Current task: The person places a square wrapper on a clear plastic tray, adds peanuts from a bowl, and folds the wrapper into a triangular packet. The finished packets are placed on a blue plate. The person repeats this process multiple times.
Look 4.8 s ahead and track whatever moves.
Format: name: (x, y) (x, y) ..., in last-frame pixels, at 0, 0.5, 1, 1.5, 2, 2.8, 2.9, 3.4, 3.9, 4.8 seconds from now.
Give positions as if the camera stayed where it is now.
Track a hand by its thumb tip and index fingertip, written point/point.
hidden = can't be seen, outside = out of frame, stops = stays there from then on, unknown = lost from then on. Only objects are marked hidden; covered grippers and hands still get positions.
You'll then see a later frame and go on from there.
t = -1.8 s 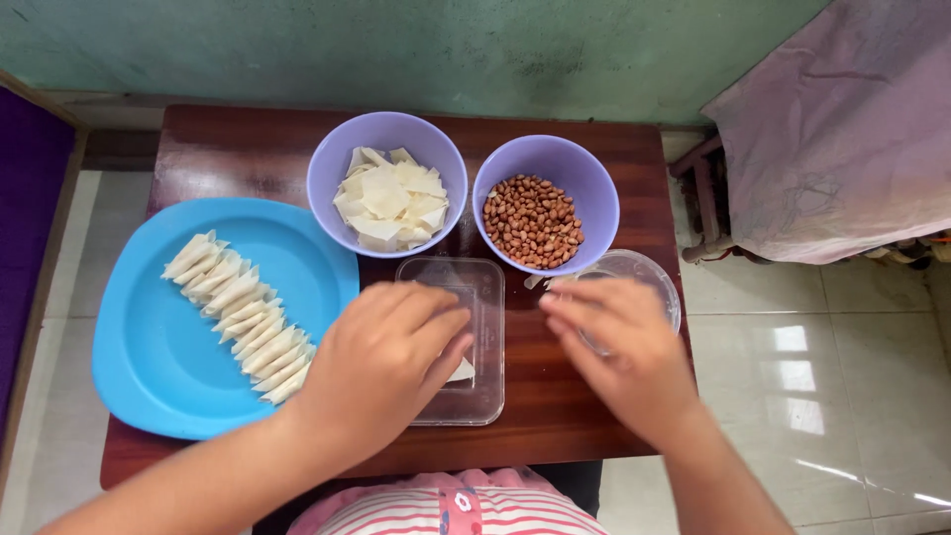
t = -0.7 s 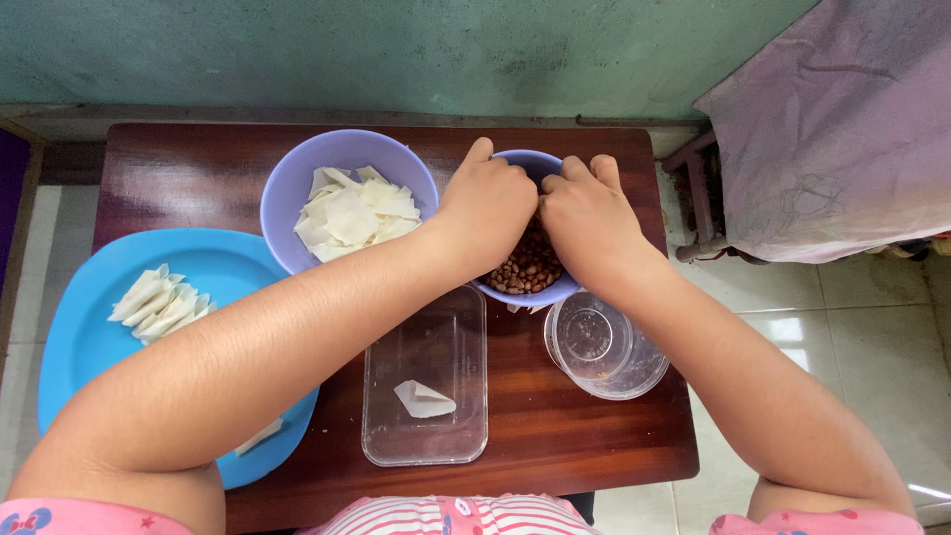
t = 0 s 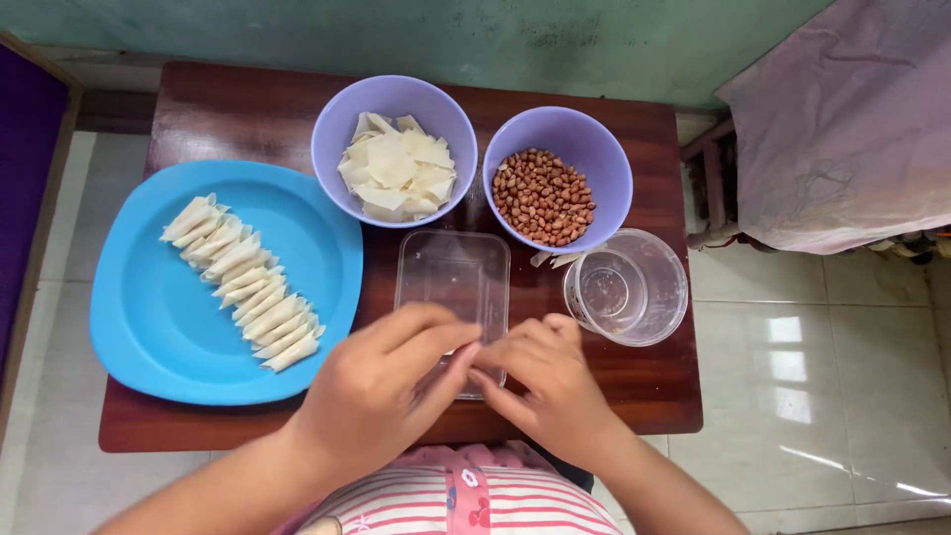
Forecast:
small white pastry wrapper: (449, 354) (444, 334) (445, 326) (448, 323) (446, 325) stops
left hand: (467, 348)/(473, 330) (441, 354)/(441, 344) (443, 353)/(442, 349) (449, 349)/(447, 343) (441, 345)/(439, 343) stops
right hand: (472, 375)/(472, 362) (454, 355)/(452, 347) (452, 333)/(448, 322) (457, 326)/(451, 312) (455, 338)/(447, 329) (449, 359)/(446, 341) (455, 354)/(447, 341) (455, 350)/(451, 342) (453, 349)/(449, 341) (450, 345)/(448, 330)

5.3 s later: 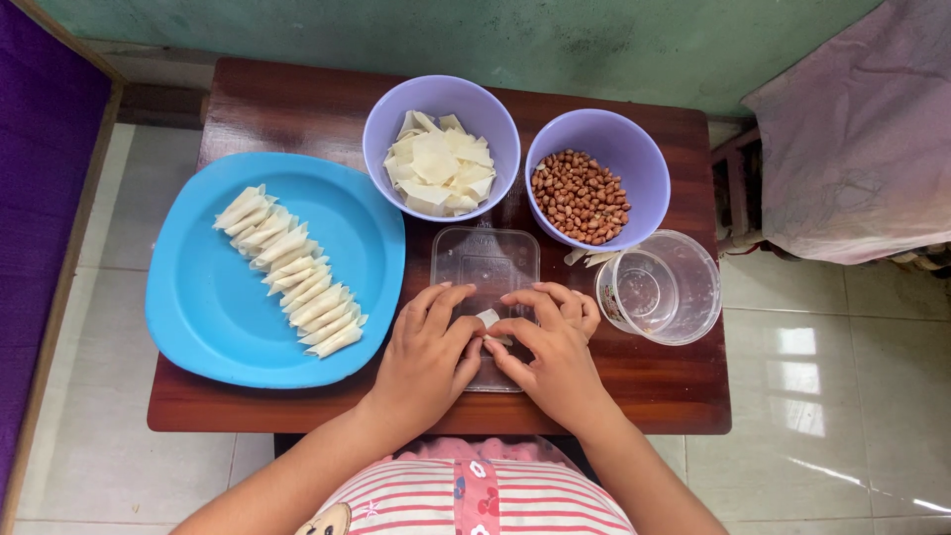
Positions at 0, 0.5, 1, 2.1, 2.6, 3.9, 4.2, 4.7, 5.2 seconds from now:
right hand: (490, 344)/(494, 334) (491, 338)/(495, 332) (489, 338)/(495, 332) (490, 332)/(493, 327) (491, 329)/(492, 326) (491, 332)/(494, 327) (492, 333)/(493, 326) (604, 322)/(597, 304) (610, 323)/(632, 321)

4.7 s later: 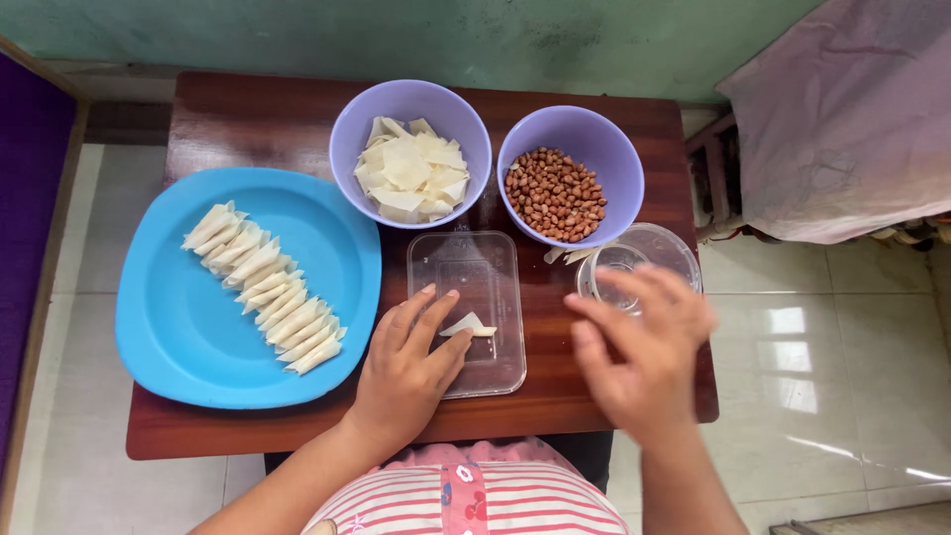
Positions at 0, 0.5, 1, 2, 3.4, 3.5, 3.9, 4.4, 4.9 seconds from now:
right hand: (581, 322)/(573, 303) (591, 320)/(614, 316) (597, 335)/(575, 310) (500, 334)/(481, 331) (474, 336)/(476, 332) (473, 334)/(477, 332) (475, 331)/(474, 327) (477, 336)/(470, 328) (474, 339)/(467, 329)

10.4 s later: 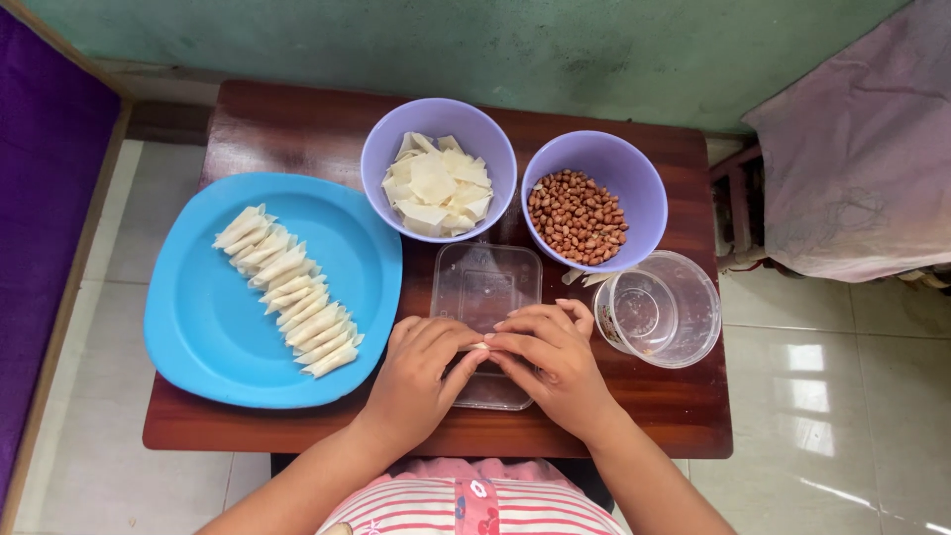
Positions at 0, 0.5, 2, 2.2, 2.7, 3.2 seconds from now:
small white pastry wrapper: (480, 346) (477, 361) (237, 244) (242, 244) (258, 241) (258, 241)
left hand: (483, 351)/(481, 344) (481, 374)/(474, 355) (224, 253)/(227, 242) (225, 250)/(228, 243) (212, 251)/(202, 239) (427, 192)/(396, 176)
right hand: (492, 352)/(489, 346) (488, 368)/(482, 360) (244, 236)/(246, 234) (248, 237)/(251, 235) (267, 250)/(261, 234) (435, 189)/(437, 175)

